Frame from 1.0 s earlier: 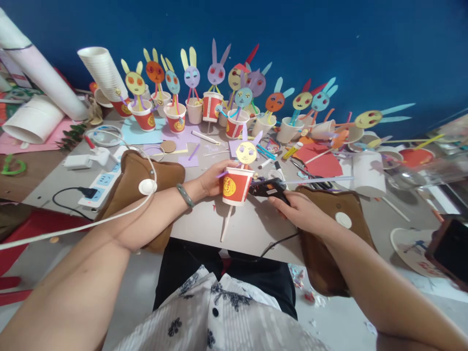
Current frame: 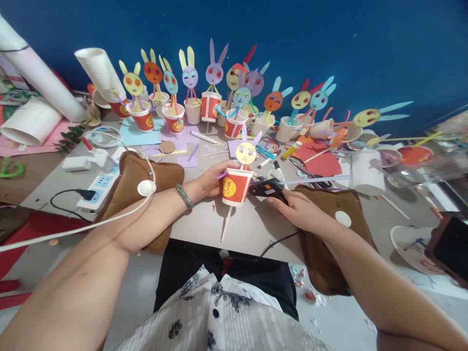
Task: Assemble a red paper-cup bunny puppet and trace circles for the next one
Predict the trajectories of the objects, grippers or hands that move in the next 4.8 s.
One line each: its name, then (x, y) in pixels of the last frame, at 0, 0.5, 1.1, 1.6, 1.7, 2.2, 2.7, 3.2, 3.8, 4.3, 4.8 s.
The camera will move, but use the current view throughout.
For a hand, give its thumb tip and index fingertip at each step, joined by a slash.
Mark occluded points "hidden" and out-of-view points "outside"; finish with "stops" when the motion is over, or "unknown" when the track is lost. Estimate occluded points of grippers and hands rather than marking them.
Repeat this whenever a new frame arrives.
right hand: (267, 197)/(281, 208) (267, 197)/(281, 208) (267, 196)/(281, 207) (272, 196)/(285, 206) (270, 196)/(283, 207) (266, 197)/(282, 208) (269, 197)/(283, 211) (268, 198)/(283, 213) (268, 197)/(282, 208) (273, 196)/(287, 210) (269, 200)/(285, 216)

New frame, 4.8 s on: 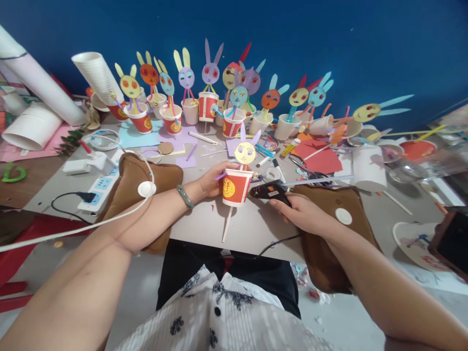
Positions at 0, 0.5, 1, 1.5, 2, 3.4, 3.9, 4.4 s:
red paper-cup bunny puppet with yellow face and purple ears: (237, 186) (239, 189) (239, 189) (239, 189) (232, 178) (218, 163) (222, 159) (231, 152)
black hot glue gun: (271, 191) (271, 192) (272, 189) (299, 187) (282, 182) (277, 187) stops
small yellow paper cutout: hidden hidden hidden hidden hidden (248, 166) (234, 160) (248, 152)
left hand: (240, 165)/(249, 171) (243, 167)/(252, 173) (242, 168)/(252, 174) (242, 168)/(251, 174) (232, 156)/(243, 162) (211, 138)/(224, 140) (216, 128)/(223, 140) (221, 138)/(217, 128)
right hand: (268, 199)/(284, 214) (269, 199)/(286, 215) (270, 198)/(286, 211) (294, 197)/(305, 209) (289, 193)/(289, 180) (248, 153)/(256, 160) (232, 155)/(240, 161) (247, 146)/(255, 153)

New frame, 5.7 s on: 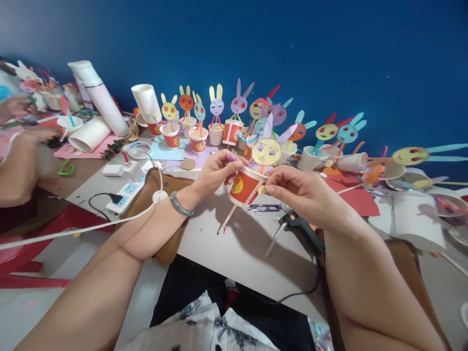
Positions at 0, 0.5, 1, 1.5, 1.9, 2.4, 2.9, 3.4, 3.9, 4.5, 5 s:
red paper-cup bunny puppet with yellow face and purple ears: (247, 185) (253, 195) (253, 204) (257, 198) (254, 196) (254, 206) (252, 206) (253, 199) (263, 196) (254, 211) (255, 212)
small yellow paper cutout: (262, 190) (265, 188) (268, 186) (331, 165) (300, 170) (260, 177) (256, 178) (258, 179) (262, 180) (254, 192) (256, 191)
left hand: (246, 160)/(233, 166) (254, 177)/(244, 176) (257, 185)/(254, 189) (251, 175)/(252, 180) (249, 168)/(245, 175) (256, 180)/(248, 186) (258, 180)/(247, 185) (257, 179)/(250, 184) (261, 189)/(263, 186) (262, 197)/(256, 199) (263, 201)/(263, 200)
right hand: (263, 185)/(269, 191) (281, 182)/(277, 185) (269, 189)/(262, 193) (338, 164)/(336, 158) (306, 171)/(306, 170) (267, 186)/(258, 186) (266, 189)/(254, 187) (258, 182)/(261, 182) (266, 182)/(265, 184) (255, 192)/(256, 198) (259, 191)/(263, 197)

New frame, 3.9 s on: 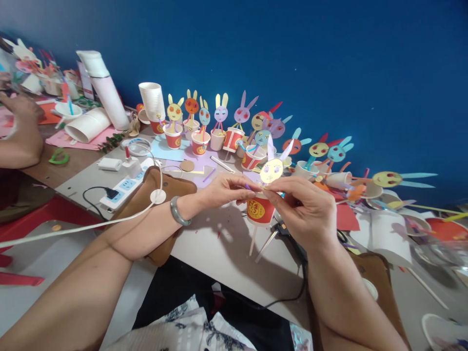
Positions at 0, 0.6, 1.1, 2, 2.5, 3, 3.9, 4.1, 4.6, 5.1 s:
red paper-cup bunny puppet with yellow face and purple ears: (261, 204) (252, 217) (252, 218) (256, 217) (250, 181) (245, 169) (249, 165) (249, 165) (246, 168) (252, 163)
small yellow paper cutout: (262, 188) (253, 199) (254, 198) (254, 197) (230, 154) (219, 146) (226, 144) stops
left hand: (260, 197)/(262, 194) (261, 204)/(254, 205) (261, 208)/(260, 207) (260, 207)/(259, 209) (237, 157)/(241, 163) (230, 148)/(235, 147) (228, 144)/(225, 142) (228, 143)/(223, 140) (227, 147)/(220, 140) (221, 137)/(224, 139)
right hand: (266, 191)/(264, 193) (255, 199)/(254, 204) (258, 198)/(261, 205) (255, 197)/(261, 204) (258, 200)/(271, 204) (236, 198)/(236, 201) (235, 190)/(237, 198) (236, 192)/(237, 198) (235, 192)/(238, 199) (237, 191)/(239, 194)

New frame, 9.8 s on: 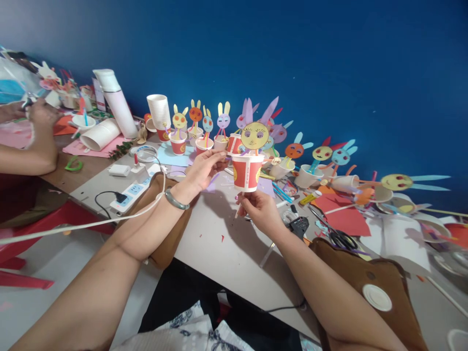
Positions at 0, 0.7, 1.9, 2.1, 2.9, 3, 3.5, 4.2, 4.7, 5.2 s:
left hand: (228, 154)/(224, 153) (226, 153)/(224, 155) (232, 152)/(227, 150) (246, 173)/(244, 164) (256, 186)/(247, 179) (255, 186)/(247, 178) (256, 188)/(247, 176) (256, 189)/(247, 175) (256, 188)/(247, 177) (256, 189)/(247, 180)

